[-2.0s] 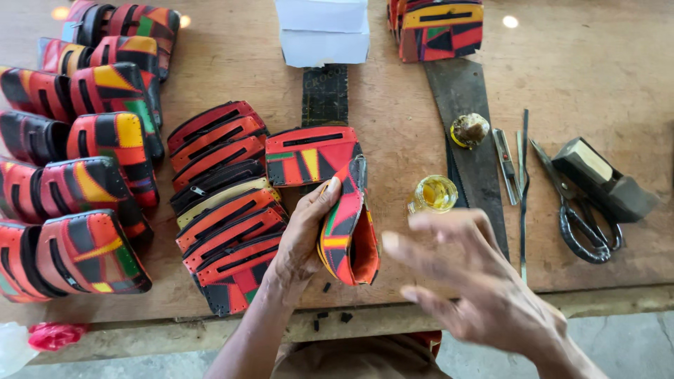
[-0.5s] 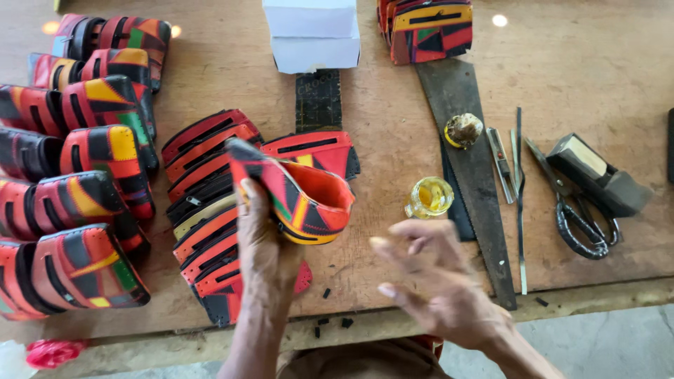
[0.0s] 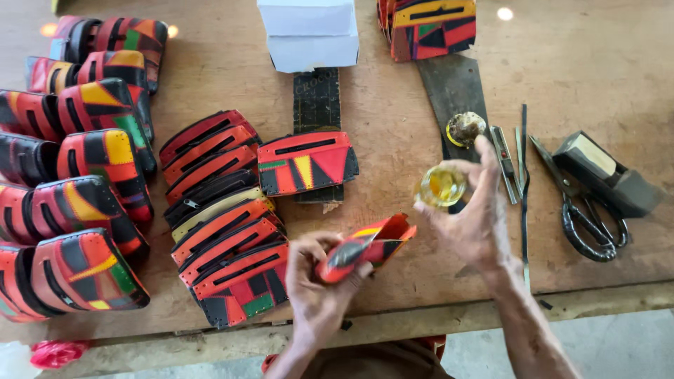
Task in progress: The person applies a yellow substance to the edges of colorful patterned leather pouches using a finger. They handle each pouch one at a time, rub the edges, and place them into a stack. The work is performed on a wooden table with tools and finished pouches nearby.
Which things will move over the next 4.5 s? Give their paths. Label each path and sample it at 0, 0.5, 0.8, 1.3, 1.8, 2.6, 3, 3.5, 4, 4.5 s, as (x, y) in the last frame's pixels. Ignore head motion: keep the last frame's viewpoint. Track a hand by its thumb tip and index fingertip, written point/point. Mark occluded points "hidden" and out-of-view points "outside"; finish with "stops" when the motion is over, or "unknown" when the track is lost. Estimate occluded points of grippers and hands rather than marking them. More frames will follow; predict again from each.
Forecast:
open red patchwork pouch: (363, 248) (397, 247) stops
small glass jar of yellow glue: (442, 187) (433, 166) stops
red patchwork pouch with yellow wedge: (306, 163) (306, 163) (306, 163) (313, 159) (298, 182) (270, 151) (223, 150) (290, 275) (305, 228) (322, 207)
left hand: (367, 267)/(329, 253) (378, 323)/(334, 239) (307, 214)/(292, 177) (317, 179)/(300, 125) (300, 179)/(298, 166) (264, 149)/(259, 136) (206, 134)/(202, 122) (289, 261)/(308, 238) (300, 209)/(322, 197) (316, 178)/(338, 169)
right hand: (417, 205)/(482, 136) (434, 203)/(470, 109) (459, 204)/(438, 159) (459, 193)/(442, 150) (517, 201)/(555, 164) (263, 238)/(296, 192) (275, 256)/(298, 211) (369, 346)/(339, 223) (361, 312)/(351, 218) (370, 228)/(363, 174)

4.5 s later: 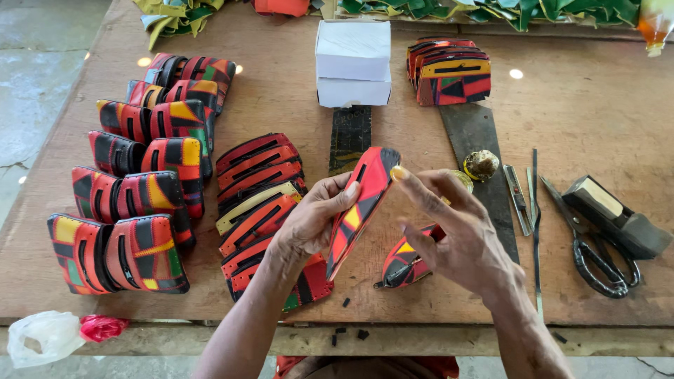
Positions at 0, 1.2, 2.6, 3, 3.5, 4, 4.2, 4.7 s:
red patchwork pouch with yellow wedge: (358, 208) (378, 182) (384, 172) (365, 113) (366, 88) (366, 90) (358, 90) (358, 90)
left hand: (356, 184)/(374, 179) (368, 190)/(378, 173) (384, 178)/(382, 163) (351, 111)/(345, 94) (367, 76)/(368, 69) (373, 80)/(372, 55) (344, 163)/(341, 152) (290, 293)/(291, 251)
right hand: (399, 227)/(401, 175) (455, 221)/(443, 187) (421, 245)/(402, 217) (501, 215)/(519, 187) (503, 215)/(519, 186) (488, 221)/(496, 185) (483, 219)/(476, 182) (483, 207)/(453, 188)

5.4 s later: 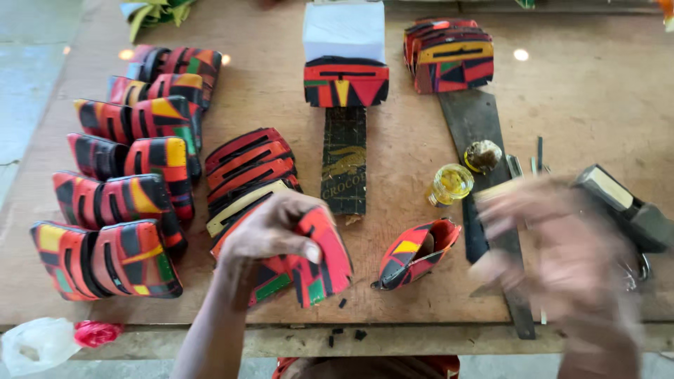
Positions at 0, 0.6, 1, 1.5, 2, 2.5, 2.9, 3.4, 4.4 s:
red patchwork pouch with green square: (316, 258) (350, 272) (348, 257) (343, 230) (348, 211) (342, 203) (348, 202) (371, 219) (355, 195)
left hand: (320, 260)/(329, 240) (355, 282)/(366, 258) (349, 253)/(364, 233) (348, 204)/(361, 194) (350, 181)/(363, 180) (334, 195)/(353, 187) (345, 212)/(355, 188) (368, 231)/(379, 190) (356, 204)/(363, 178)
right hand: (482, 261)/(498, 211) (406, 319)/(378, 240) (392, 315)/(371, 232) (391, 245)/(372, 208) (378, 251)/(350, 222) (463, 224)/(450, 184) (480, 220)/(478, 190) (431, 257)/(432, 167) (390, 292)/(364, 261)

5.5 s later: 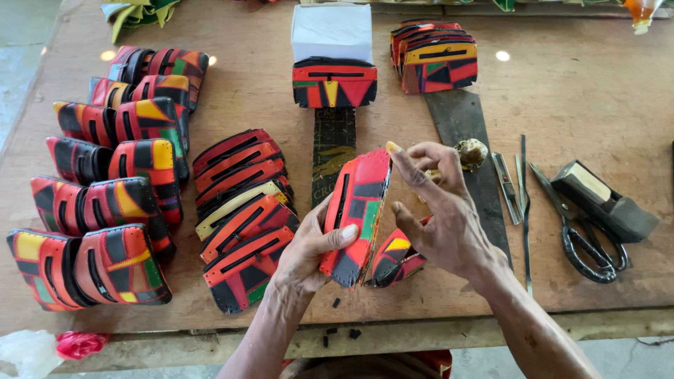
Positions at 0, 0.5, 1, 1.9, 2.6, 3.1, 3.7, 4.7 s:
red patchwork pouch with green square: (355, 216) (334, 182) (343, 187) (355, 178) (353, 173) (343, 86) (345, 92) (339, 94)
red patchwork pouch with green rectangle: (246, 272) (246, 272) (246, 272) (246, 272) (246, 272) (246, 272) (246, 272) (267, 246)
left hand: (355, 228)/(362, 187) (326, 193)/(337, 176) (340, 199)/(348, 180) (354, 187)/(352, 175) (357, 171)/(355, 165) (321, 85)/(333, 65) (336, 87)/(352, 70) (279, 278)/(265, 221)
right hand: (398, 209)/(399, 158) (456, 226)/(449, 185) (457, 204)/(435, 176) (397, 237)/(405, 173) (406, 229)/(378, 198) (484, 191)/(519, 134) (476, 211)/(491, 159) (466, 213)/(459, 175)

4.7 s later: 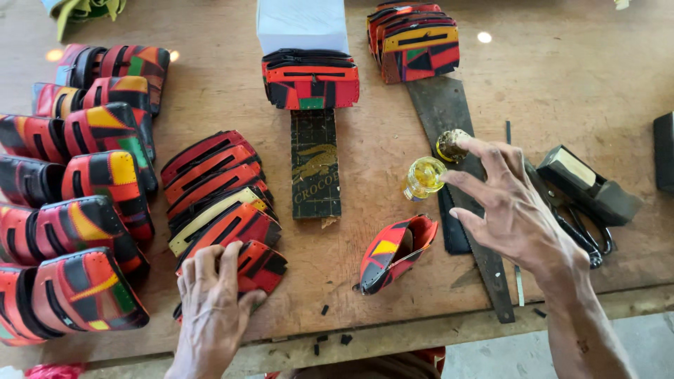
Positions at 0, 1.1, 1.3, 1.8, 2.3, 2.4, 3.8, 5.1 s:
red patchwork pouch with green rectangle: (242, 274) (311, 336) (311, 331) (313, 294) (324, 277) (324, 278) (317, 212) (331, 219)
left hand: (262, 297)/(241, 239) (321, 308)/(340, 268) (324, 304)/(339, 269) (321, 252)/(339, 233) (325, 232)/(341, 207) (326, 232)/(342, 209) (314, 212)/(323, 188) (332, 212)/(339, 188)
right hand: (454, 217)/(444, 178) (388, 355)/(356, 271) (386, 346)/(361, 272) (368, 323)/(352, 258) (366, 269)/(349, 226) (370, 256)/(352, 220) (452, 218)/(445, 185) (371, 286)/(359, 236)

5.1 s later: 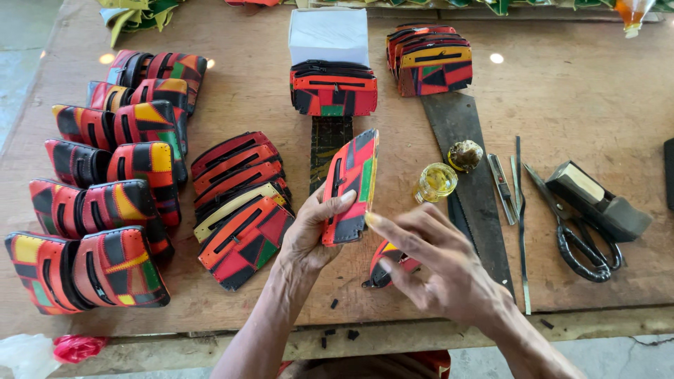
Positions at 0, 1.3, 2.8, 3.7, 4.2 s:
red patchwork pouch with green rectangle: (350, 188) (338, 173) (342, 172) (340, 89) (342, 97)
left hand: (349, 194)/(356, 175) (333, 174)/(336, 157) (344, 174)/(339, 166) (324, 84)/(336, 64) (327, 96)/(341, 77)
right hand: (381, 260)/(373, 207) (420, 213)/(410, 191) (402, 225)/(367, 203) (484, 184)/(513, 138) (483, 191)/(504, 150)

